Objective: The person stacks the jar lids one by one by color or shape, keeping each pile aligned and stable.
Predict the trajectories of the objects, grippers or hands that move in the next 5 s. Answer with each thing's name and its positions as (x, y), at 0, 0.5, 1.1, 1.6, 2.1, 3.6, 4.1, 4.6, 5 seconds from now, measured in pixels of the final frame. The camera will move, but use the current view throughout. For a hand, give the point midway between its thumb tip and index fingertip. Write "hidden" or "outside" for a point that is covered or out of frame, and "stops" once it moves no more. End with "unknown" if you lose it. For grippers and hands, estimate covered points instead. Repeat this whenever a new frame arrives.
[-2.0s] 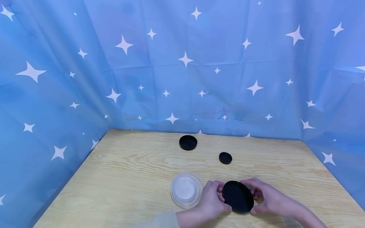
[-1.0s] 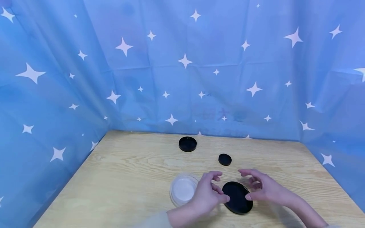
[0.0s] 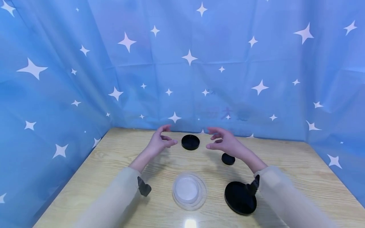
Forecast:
left hand: (179, 133) (179, 133) (184, 135) (186, 138) (188, 141) (189, 144) (189, 145) (192, 146) (195, 145)
right hand: (212, 137) (202, 133) (201, 136) (201, 140) (200, 142) (198, 143) (198, 145) (201, 145) (206, 145)

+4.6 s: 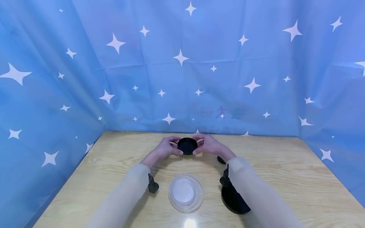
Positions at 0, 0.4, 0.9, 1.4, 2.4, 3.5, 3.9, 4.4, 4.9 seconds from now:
medium black jar lid: (187, 146) (192, 146) (202, 154) (216, 167) (233, 187) (238, 194) stops
left hand: (187, 146) (191, 146) (200, 153) (213, 166) (230, 187) (237, 195) (235, 197) (234, 198) (234, 194)
right hand: (197, 145) (201, 145) (212, 153) (228, 166) (245, 185) (252, 194) (248, 194) stops

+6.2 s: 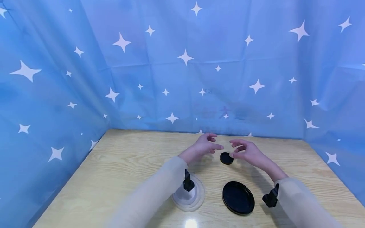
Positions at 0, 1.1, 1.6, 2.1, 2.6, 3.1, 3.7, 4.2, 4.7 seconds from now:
small black jar lid: (226, 158) (226, 158) (227, 158) (226, 158) (226, 157) (228, 159) (231, 163) (234, 175) (235, 190)
left hand: (225, 142) (223, 152) (226, 154) (227, 158) (228, 158) (229, 159) (231, 164) (235, 176) (237, 190)
right hand: (234, 148) (235, 157) (234, 159) (234, 158) (234, 158) (235, 159) (238, 164) (242, 175) (243, 189)

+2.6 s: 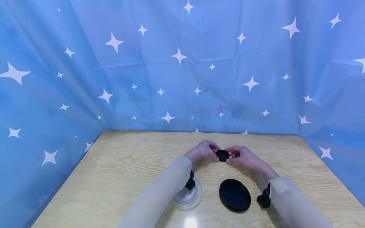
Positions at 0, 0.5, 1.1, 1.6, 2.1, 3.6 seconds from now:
small black jar lid: (222, 155) (224, 157) (226, 161) (230, 172) (231, 187) (232, 194)
left hand: (224, 156) (225, 157) (227, 162) (231, 173) (233, 187) (233, 194)
right hand: (230, 156) (232, 157) (234, 162) (238, 172) (240, 186) (239, 194)

